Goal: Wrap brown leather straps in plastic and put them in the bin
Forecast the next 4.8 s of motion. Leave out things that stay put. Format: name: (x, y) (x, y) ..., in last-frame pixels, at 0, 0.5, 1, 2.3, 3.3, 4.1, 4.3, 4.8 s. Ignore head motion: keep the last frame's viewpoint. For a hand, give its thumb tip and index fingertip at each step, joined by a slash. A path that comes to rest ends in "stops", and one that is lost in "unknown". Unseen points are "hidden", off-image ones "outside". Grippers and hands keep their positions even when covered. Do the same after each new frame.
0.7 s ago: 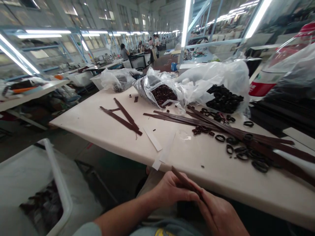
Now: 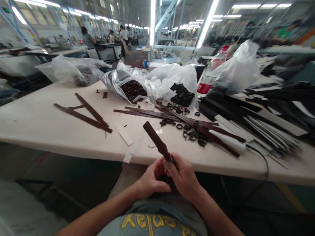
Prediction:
brown leather strap with plastic sleeve: (169, 158) (244, 165) (197, 185) (202, 200) (187, 159) (209, 196) (206, 202) (166, 155)
small brown leather loop: hidden hidden hidden hidden hidden (165, 140) (167, 147) (165, 154)
left hand: (173, 193)/(175, 164) (167, 188)/(170, 190) (154, 193)/(156, 199) (159, 173)/(152, 179) (166, 133)/(164, 132) (166, 141)/(164, 136) (166, 149)/(168, 144) (166, 155)/(163, 145)
right hand: (164, 161)/(164, 167) (282, 153)/(267, 157) (227, 180)/(226, 166) (154, 178)/(157, 180) (186, 161)/(188, 171) (177, 147)/(179, 161) (172, 151)/(174, 165) (164, 158)/(161, 162)

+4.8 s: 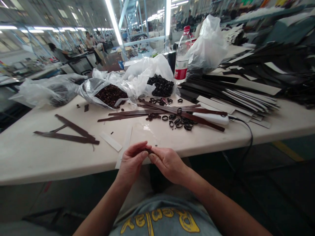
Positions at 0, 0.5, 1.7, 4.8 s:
brown leather strap with plastic sleeve: (150, 151) (152, 156) (149, 162) hidden
small brown leather loop: (148, 151) (146, 152) (140, 156) hidden
left hand: (148, 152)/(145, 143) (146, 153)/(143, 141) (139, 157)/(136, 148) outside
right hand: (148, 155)/(147, 159) (150, 159)/(152, 164) (151, 169)/(154, 171) (169, 138)/(170, 136)

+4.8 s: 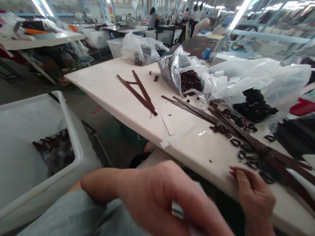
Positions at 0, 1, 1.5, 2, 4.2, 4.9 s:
brown leather strap: (256, 151) (256, 151) (256, 151) (256, 151) (259, 151) (251, 131)
clear plastic sleeve: hidden (193, 155) (189, 167) (184, 165) (133, 125) (147, 135)
right hand: (235, 169)/(232, 166) (198, 163)/(200, 171) (189, 154)/(193, 164) (188, 147)/(184, 145) (237, 131)/(239, 130) (243, 120)/(239, 123)

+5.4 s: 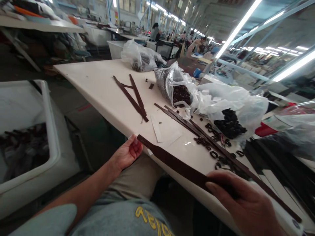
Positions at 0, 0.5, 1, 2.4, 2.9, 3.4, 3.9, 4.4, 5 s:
brown leather strap: (207, 183) (196, 180) (195, 183) (191, 185) (192, 184) (191, 185) (182, 186) (163, 184) (158, 177)
clear plastic sleeve: (133, 138) (134, 139) (136, 139) (135, 140) (136, 139) (136, 140) (132, 147) (130, 142) (137, 149)
left hand: (134, 137)/(135, 137) (133, 137)/(135, 137) (133, 137)/(136, 138) (133, 138)/(136, 138) (133, 138)/(136, 139) (133, 138)/(136, 139) (134, 147)/(136, 148) (138, 149)/(139, 150) (140, 147)/(142, 146)
right hand: (208, 181)/(207, 179) (197, 179)/(197, 177) (196, 182)/(195, 180) (192, 185)/(193, 182) (192, 184)/(192, 181) (191, 184)/(192, 182) (181, 185)/(184, 191) (160, 187)/(159, 190) (153, 175)/(154, 187)

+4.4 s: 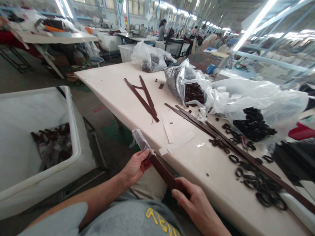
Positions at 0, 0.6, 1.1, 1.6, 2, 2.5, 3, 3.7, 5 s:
brown leather strap: (177, 187) (167, 175) (183, 178) (190, 184) (190, 185) (192, 183) (187, 192) (195, 207) (188, 202)
clear plastic sleeve: (142, 142) (149, 149) (163, 145) (178, 159) (181, 165) (186, 177) (184, 186) (193, 204) hidden
left hand: (150, 149)/(151, 151) (153, 147)/(154, 147) (173, 150)/(170, 147) (182, 159)/(179, 157) (180, 151)/(177, 149) (184, 164)/(182, 162) (184, 174)/(183, 173) (186, 195)/(188, 194) (184, 192)/(176, 198)
right hand: (173, 189)/(172, 192) (166, 176)/(167, 189) (184, 180)/(182, 192) (189, 184)/(186, 194) (189, 184)/(186, 192) (192, 186)/(189, 194) (187, 197)/(181, 199) (193, 212)/(187, 203) (181, 203)/(181, 196)

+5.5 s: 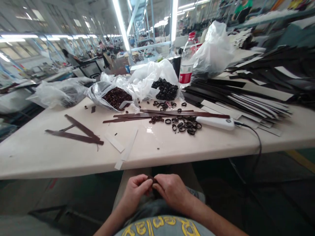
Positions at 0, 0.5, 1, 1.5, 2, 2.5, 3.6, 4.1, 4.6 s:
brown leather strap: (154, 182) (163, 180) (179, 166) (178, 166) (173, 155) (167, 161) (164, 164) (159, 168) (158, 170)
clear plastic sleeve: (196, 194) (203, 189) hidden hidden hidden hidden hidden hidden hidden
small brown leather loop: hidden hidden hidden hidden (162, 146) (165, 158) (160, 162) (158, 166) (160, 171)
left hand: (153, 180)/(150, 191) (163, 182)/(164, 181) (161, 127)/(161, 127) (155, 124)/(154, 123) (162, 148)/(160, 147) (167, 162)/(164, 159) (158, 162)/(158, 158) (157, 166)/(156, 161) (159, 175)/(159, 168)
right hand: (153, 184)/(158, 189) (162, 182)/(166, 186) (181, 169)/(182, 177) (179, 168)/(181, 176) (172, 157)/(176, 166) (168, 162)/(170, 166) (161, 170)/(164, 168) (157, 175)/(162, 172) (159, 177)/(163, 177)

